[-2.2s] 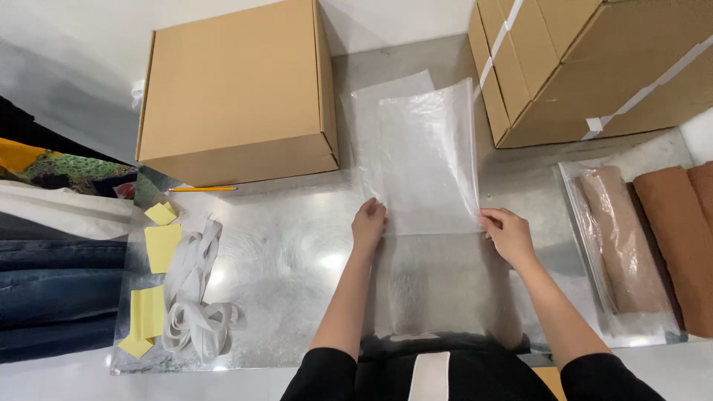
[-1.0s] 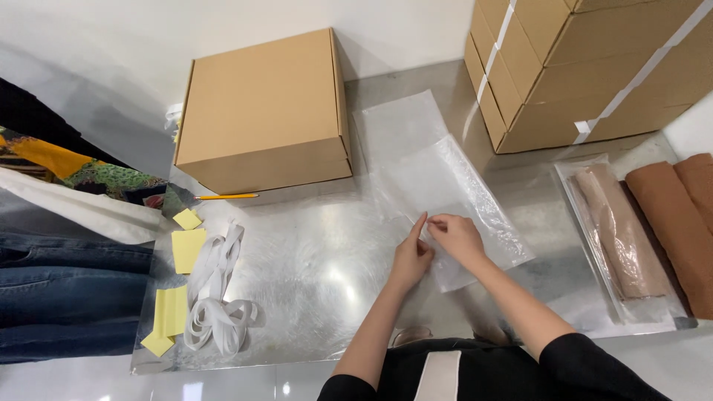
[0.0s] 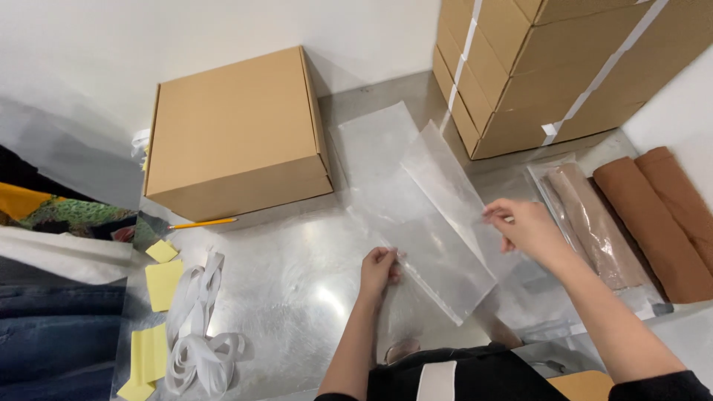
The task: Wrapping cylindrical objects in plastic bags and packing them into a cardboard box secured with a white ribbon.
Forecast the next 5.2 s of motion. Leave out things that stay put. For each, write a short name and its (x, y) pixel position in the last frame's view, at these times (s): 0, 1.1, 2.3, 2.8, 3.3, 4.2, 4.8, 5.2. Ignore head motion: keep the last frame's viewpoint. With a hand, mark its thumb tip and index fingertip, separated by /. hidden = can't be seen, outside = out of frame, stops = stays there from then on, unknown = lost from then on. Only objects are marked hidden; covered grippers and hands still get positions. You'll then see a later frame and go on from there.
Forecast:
clear plastic bag: (437, 223) (413, 206) (424, 232) (435, 235) (432, 234) (425, 233) (440, 230) (438, 246)
left hand: (396, 252)/(397, 255) (374, 287)/(374, 280) (369, 317)/(353, 296) (398, 326)/(376, 300) (392, 317)/(377, 296) (395, 301)/(392, 292) (448, 290)/(433, 300) (455, 289)/(439, 302)
right hand: (494, 223)/(484, 215) (445, 186)/(451, 159) (522, 290)/(519, 290) (450, 322)/(446, 312) (401, 331)/(403, 331) (499, 288)/(497, 269) (474, 338)/(464, 328) (411, 260)/(402, 240)

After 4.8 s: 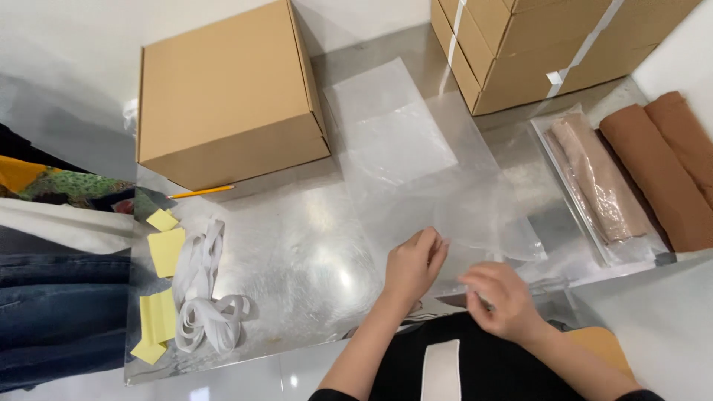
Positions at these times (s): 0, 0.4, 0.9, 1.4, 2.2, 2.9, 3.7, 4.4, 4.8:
clear plastic bag: (437, 184) (436, 203) (443, 153) (451, 157) (455, 157) (449, 166) (440, 178) stops
brown fabric roll: (660, 178) (660, 178) (660, 178) (660, 178) (645, 174) (552, 288) (437, 177) (417, 158) (401, 133)
left hand: (445, 243)/(430, 253) (452, 239)/(436, 252) (453, 228)/(443, 229) (452, 224)/(460, 229) (448, 212)/(459, 226) (428, 239)/(472, 202) (455, 270)/(483, 251) (401, 244)/(399, 252) (396, 246)/(394, 257)
right hand: (471, 288)/(461, 279) (410, 221)/(401, 202) (394, 185)/(396, 141) (621, 213)/(616, 211) (624, 186)/(665, 175) (552, 296)/(537, 280) (420, 164)/(446, 182) (409, 154)/(425, 168) (390, 127)/(408, 140)

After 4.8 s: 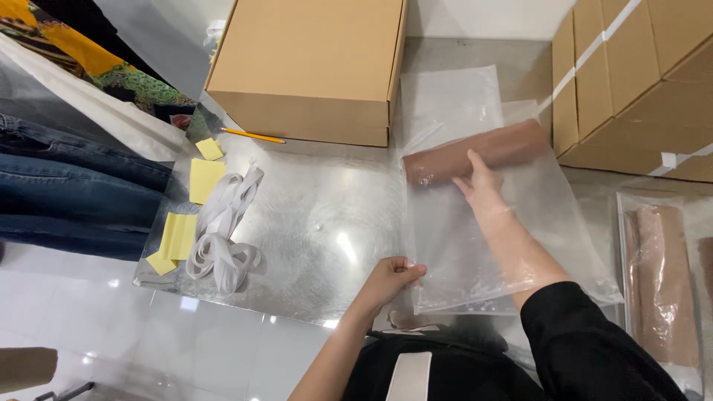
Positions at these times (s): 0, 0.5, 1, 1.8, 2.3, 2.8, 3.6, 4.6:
clear plastic bag: (496, 214) (488, 205) (468, 208) (460, 226) (461, 243) (454, 239) stops
brown fabric roll: (476, 153) (463, 123) (462, 131) (462, 131) (461, 153) (455, 158) (462, 151) (462, 151)
left hand: (426, 270)/(419, 279) (422, 272)/(414, 286) (399, 271)/(390, 282) (392, 288)/(386, 291) (403, 237)/(389, 224) (429, 208)/(421, 180) (432, 213)/(422, 183) (381, 268)/(372, 241)
right hand: (467, 144)/(479, 162) (459, 118)/(461, 126) (514, 188)/(540, 181) (596, 322)/(583, 319) (491, 187)/(490, 162) (457, 197)/(454, 170) (468, 207)/(469, 184) (524, 296)/(533, 279)

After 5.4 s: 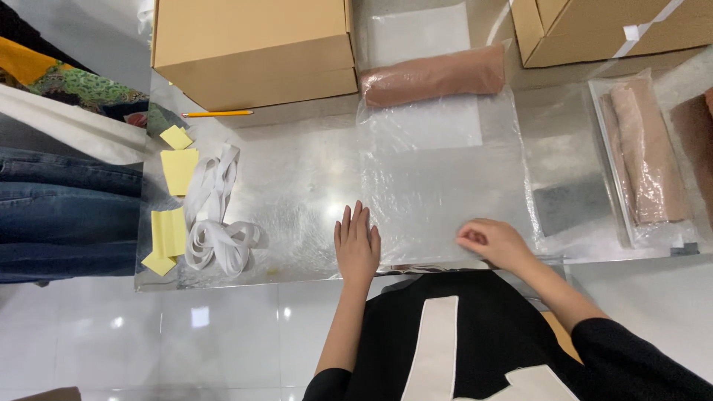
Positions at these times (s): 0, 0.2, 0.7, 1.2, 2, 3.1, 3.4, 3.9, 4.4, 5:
clear plastic bag: (442, 162) (445, 158) (440, 162) (442, 152) (453, 72) (441, 169) (440, 173) (441, 185) stops
brown fabric roll: (432, 77) (432, 77) (432, 79) (430, 74) (445, 75) (441, 141) (439, 141) (439, 153) stops
left hand: (373, 228)/(366, 209) (375, 221)/(367, 203) (357, 165)/(355, 165) (359, 149)/(359, 152) (354, 31)/(353, 53) (352, 199)/(350, 214) (356, 209)/(354, 217) (370, 214)/(350, 202) (432, 191)/(431, 154) (422, 214)/(419, 191)
right hand: (458, 242)/(461, 237) (530, 208)/(532, 210) (517, 141)/(516, 148) (524, 130)/(523, 137) (586, 47)/(586, 53) (532, 209)/(527, 215) (518, 208)/(520, 214) (514, 223)/(529, 215) (437, 183)/(438, 149) (421, 212)/(411, 190)

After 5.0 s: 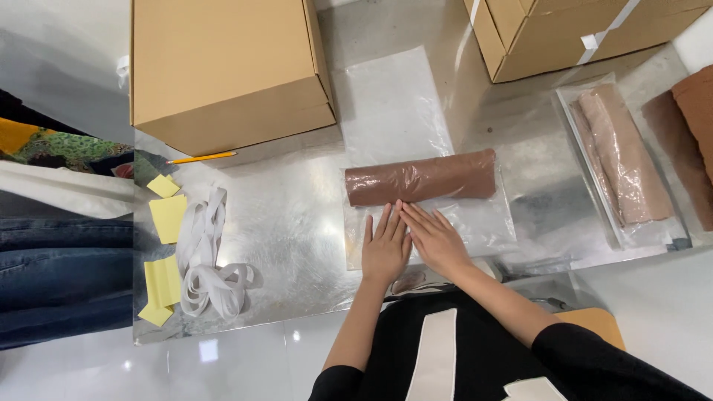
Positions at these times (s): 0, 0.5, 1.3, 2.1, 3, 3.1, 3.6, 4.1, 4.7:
clear plastic bag: (426, 207) (425, 206) (428, 205) (428, 201) (424, 179) (424, 170) (439, 156) (441, 189) (442, 194)
brown fabric roll: (420, 178) (420, 178) (420, 178) (420, 170) (420, 160) (419, 156) (438, 146) (440, 184) (441, 191)
left hand: (413, 236)/(407, 212) (382, 241)/(364, 215) (381, 243)/(369, 218) (346, 214)/(342, 211) (345, 182)/(337, 191) (343, 173)/(334, 183) (358, 172)/(346, 187) (363, 210)/(359, 210) (358, 222)/(354, 231)
right hand: (411, 233)/(398, 213) (482, 234)/(487, 207) (439, 236)/(437, 210) (495, 199)/(502, 194) (504, 163)/(502, 172) (506, 152)/(498, 158) (529, 161)/(532, 162) (529, 197)/(526, 196) (524, 205)/(531, 214)

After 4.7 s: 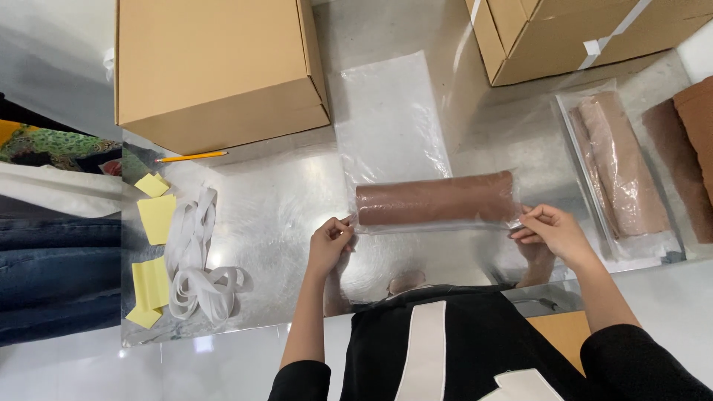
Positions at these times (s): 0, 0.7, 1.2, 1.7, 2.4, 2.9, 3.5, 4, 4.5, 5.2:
clear plastic bag: (437, 202) (435, 204) (436, 215) (439, 217) (559, 193) (556, 174) stops
clear plastic bag: (393, 125) (393, 125) (393, 125) (393, 125) (393, 125) (393, 130) (414, 72) (406, 65) (410, 46) (390, 40)
brown fabric roll: (436, 199) (435, 202) (436, 215) (440, 216) (561, 190) (557, 171) stops
left hand: (351, 229)/(346, 239) (354, 229)/(354, 231) (355, 236)/(352, 240) (353, 224)/(355, 226) (369, 213)/(356, 197) (359, 217)/(354, 202) (325, 205)/(289, 187) (319, 204)/(291, 185) stops
right hand: (519, 216)/(526, 225) (442, 225)/(443, 183) (444, 235)/(447, 196) (447, 234)/(462, 199) (552, 195)/(580, 169) (443, 172)/(449, 174) (476, 96)/(478, 94) (464, 113)/(464, 112) (459, 92)/(471, 88) (322, 82)/(326, 100)

